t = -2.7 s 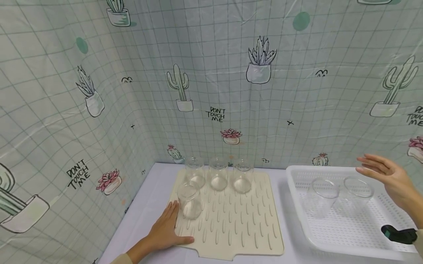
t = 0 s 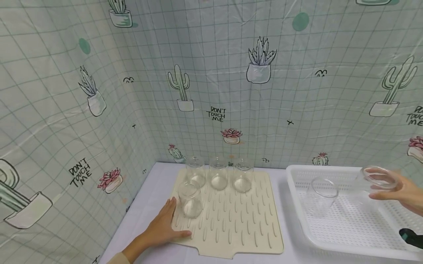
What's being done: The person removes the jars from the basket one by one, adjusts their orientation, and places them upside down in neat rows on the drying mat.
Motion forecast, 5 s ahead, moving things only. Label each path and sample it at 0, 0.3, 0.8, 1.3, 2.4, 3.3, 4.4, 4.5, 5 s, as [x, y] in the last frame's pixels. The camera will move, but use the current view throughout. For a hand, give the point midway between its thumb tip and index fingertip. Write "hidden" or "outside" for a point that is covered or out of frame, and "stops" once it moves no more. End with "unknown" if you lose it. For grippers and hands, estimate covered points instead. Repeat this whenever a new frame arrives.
clear glass jar: [370, 186] [379, 181] [380, 176] [361, 172] [289, 186] [273, 198] [271, 194] [269, 194] [268, 191]
left hand: [185, 213] [181, 206] [180, 191] [195, 183] [247, 181] [265, 188] [252, 185] [250, 184] [248, 182]
right hand: [364, 178] [368, 173] [367, 166] [349, 166] [286, 189] [269, 198] [279, 188] [283, 184] [289, 183]

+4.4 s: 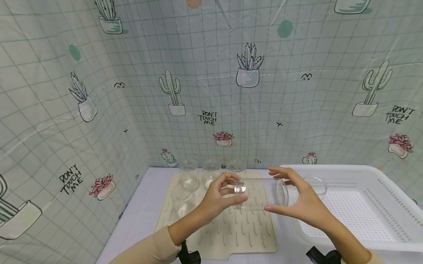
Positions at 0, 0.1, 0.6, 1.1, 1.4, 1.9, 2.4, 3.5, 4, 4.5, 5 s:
clear glass jar: [261, 194] [260, 193] [258, 190] [261, 190] [261, 191] [260, 189] [259, 186] [239, 187] [227, 191] [219, 195] [213, 200]
left hand: [244, 185] [242, 185] [239, 182] [242, 182] [242, 182] [241, 181] [227, 174] [174, 179] [173, 198] [178, 209] [181, 214]
right hand: [269, 187] [273, 183] [278, 182] [270, 188] [265, 186] [264, 184] [263, 181] [245, 181] [232, 181] [220, 185] [211, 192]

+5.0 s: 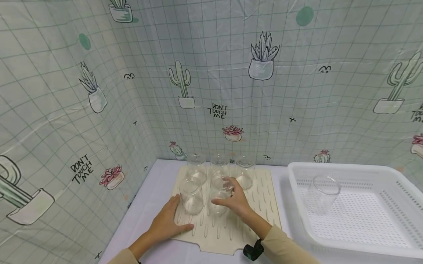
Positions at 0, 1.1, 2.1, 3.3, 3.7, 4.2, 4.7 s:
right hand: [219, 187] [215, 189] [241, 170] [323, 157] [333, 167] [331, 181] [325, 190]

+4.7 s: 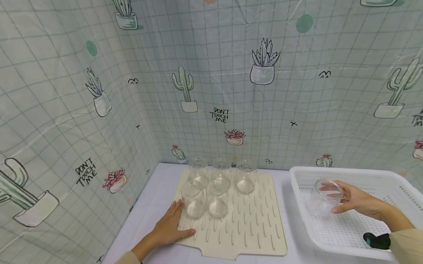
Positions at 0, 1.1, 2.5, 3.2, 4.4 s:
clear glass jar: [325, 199] [338, 192] [333, 180] [315, 181] [292, 175]
right hand: [327, 194] [337, 189] [330, 179] [312, 182] [288, 173]

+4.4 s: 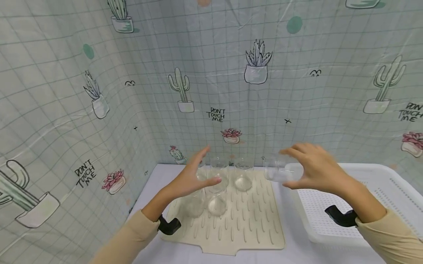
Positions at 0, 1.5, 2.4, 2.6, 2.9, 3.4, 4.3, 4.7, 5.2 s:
clear glass jar: [286, 169] [266, 174] [271, 174] [272, 174] [272, 175] [272, 174] [274, 173] [272, 171] [263, 176]
left hand: [215, 161] [263, 166] [259, 165] [259, 166] [259, 166] [260, 166] [256, 164] [236, 161] [206, 164]
right hand: [282, 169] [264, 175] [287, 163] [289, 163] [291, 165] [288, 169] [287, 168] [284, 166] [273, 168]

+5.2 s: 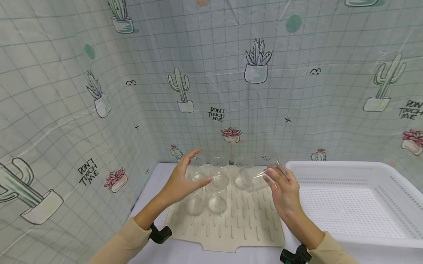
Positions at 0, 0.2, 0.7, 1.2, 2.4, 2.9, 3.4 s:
clear glass jar: [264, 175] [260, 180] [253, 188] [251, 189] [247, 194] [247, 196] [246, 197]
left hand: [207, 163] [197, 166] [187, 183] [188, 198] unknown
right hand: [274, 167] [268, 170] [256, 178] [253, 182] [250, 183] [248, 186] [245, 189]

